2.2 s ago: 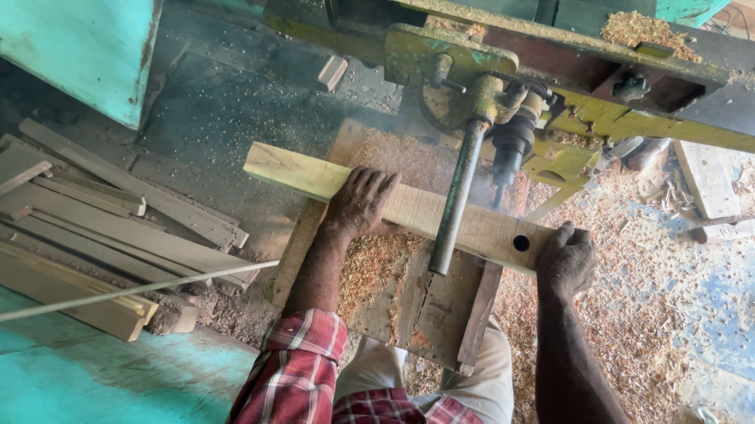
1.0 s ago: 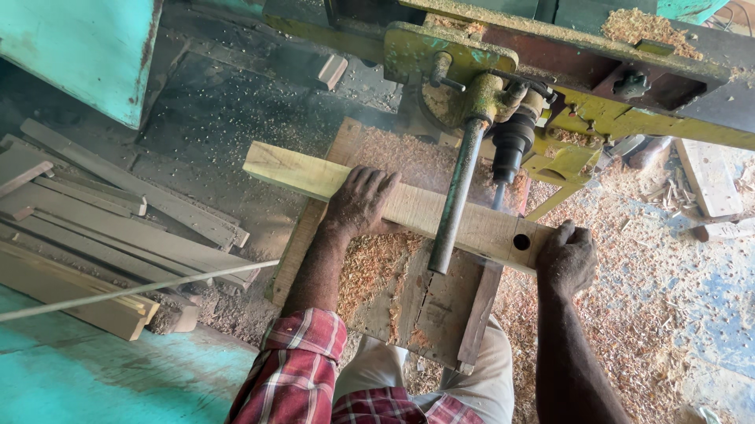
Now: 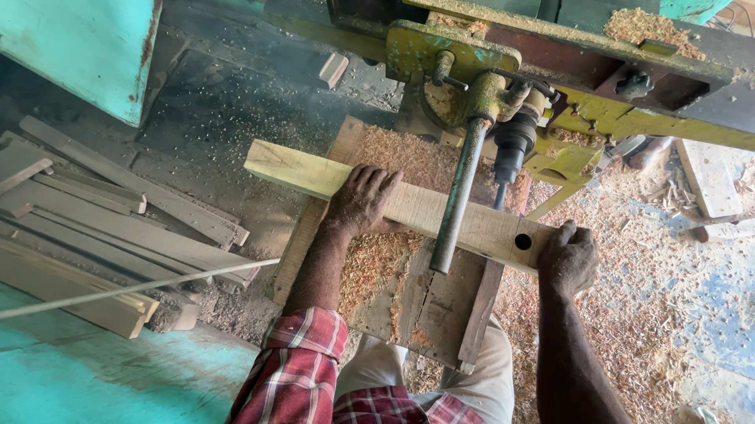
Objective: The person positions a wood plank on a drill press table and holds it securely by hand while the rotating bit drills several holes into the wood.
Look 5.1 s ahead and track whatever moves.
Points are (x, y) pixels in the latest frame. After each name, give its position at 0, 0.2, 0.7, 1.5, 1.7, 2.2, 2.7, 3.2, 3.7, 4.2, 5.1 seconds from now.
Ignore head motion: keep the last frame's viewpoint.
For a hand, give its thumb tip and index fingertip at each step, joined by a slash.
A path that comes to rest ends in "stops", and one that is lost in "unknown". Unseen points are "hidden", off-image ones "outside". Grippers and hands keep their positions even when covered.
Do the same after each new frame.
right hand: (572, 224)/(566, 239) (572, 224)/(566, 240) (573, 224)/(565, 240) (575, 224)/(568, 239) (574, 225)/(567, 240) (576, 224)/(570, 240) (578, 226)/(571, 242) (576, 228)/(571, 243) (577, 230)/(571, 245) (583, 235)/(574, 245) (583, 225)/(573, 239)

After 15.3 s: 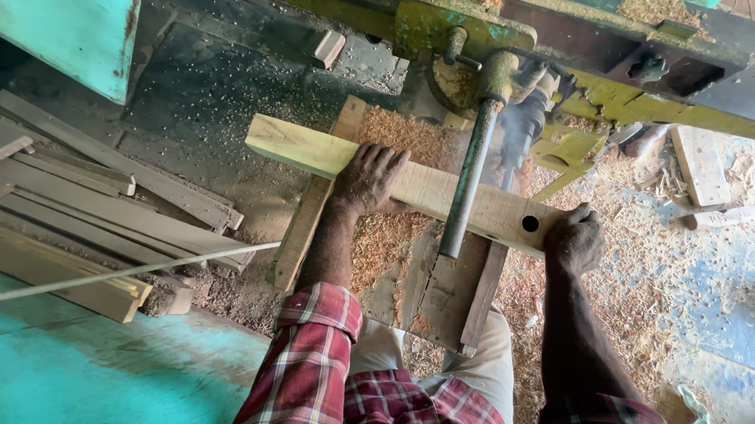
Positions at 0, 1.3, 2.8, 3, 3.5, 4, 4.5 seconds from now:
light wooden plank with a round hole: (410, 185) (411, 185) (415, 178) (407, 64) (408, 218) (416, 210) (410, 193)
left hand: (413, 214)/(402, 148) (412, 215)/(401, 149) (412, 206)/(403, 142) (405, 203)/(402, 145) (397, 238)/(402, 176) (392, 217)/(404, 173) (402, 229)/(391, 189)
right hand: (586, 205)/(569, 224) (586, 203)/(570, 221) (587, 192)/(571, 208) (589, 180)/(571, 198) (575, 239)/(569, 245) (580, 253)/(569, 260) (543, 261)/(568, 240)

